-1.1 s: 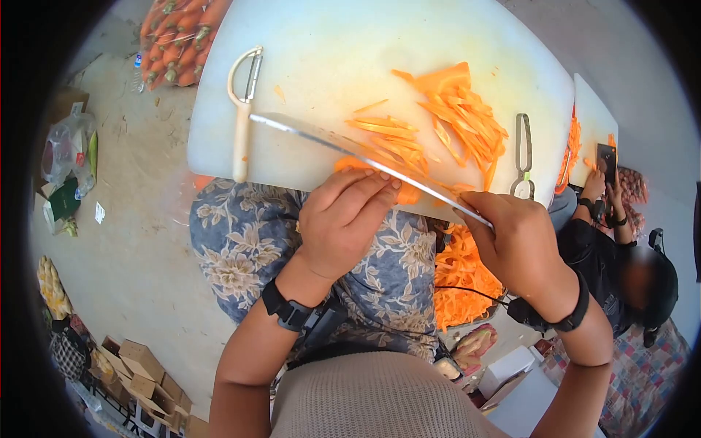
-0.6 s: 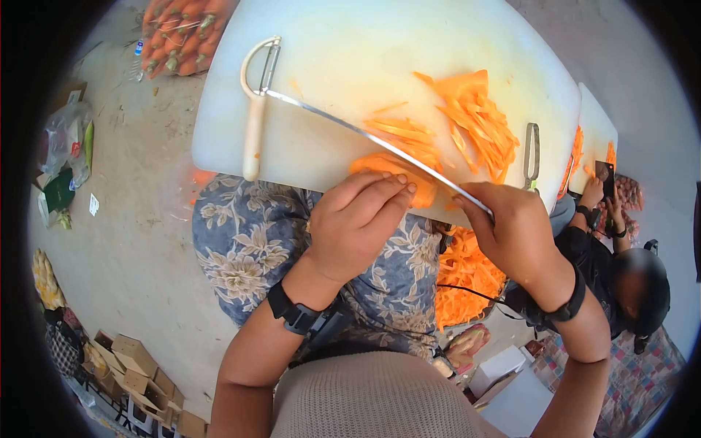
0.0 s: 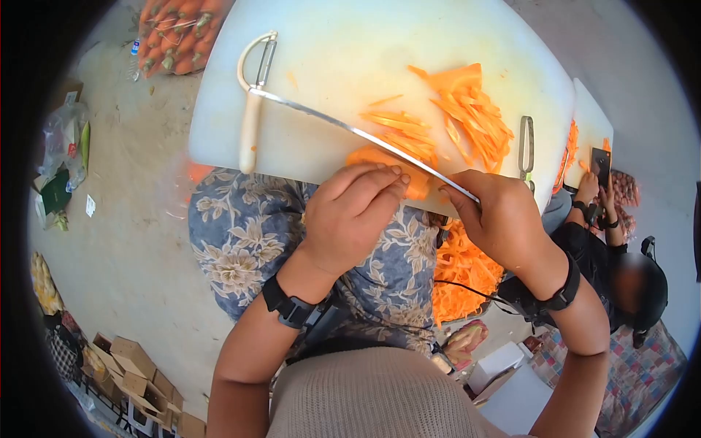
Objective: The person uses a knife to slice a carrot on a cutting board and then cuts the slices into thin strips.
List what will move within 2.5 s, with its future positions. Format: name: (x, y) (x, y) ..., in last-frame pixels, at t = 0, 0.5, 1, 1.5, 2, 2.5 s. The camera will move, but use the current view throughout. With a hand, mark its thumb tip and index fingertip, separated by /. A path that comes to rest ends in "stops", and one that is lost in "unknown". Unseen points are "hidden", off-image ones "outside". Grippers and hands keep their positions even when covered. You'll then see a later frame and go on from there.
steel cleaver knife: (375, 139) (383, 185) (375, 170) (357, 163) (384, 180) (366, 154)
left hand: (393, 193)/(400, 182) (381, 201)/(395, 185) (386, 200)/(396, 185) (382, 197)/(396, 180) (379, 199)/(391, 185) (386, 197)/(395, 182)
right hand: (456, 201)/(455, 188) (481, 240)/(484, 229) (478, 237)/(485, 227) (457, 214)/(450, 196) (479, 242)/(484, 231) (465, 220)/(465, 206)

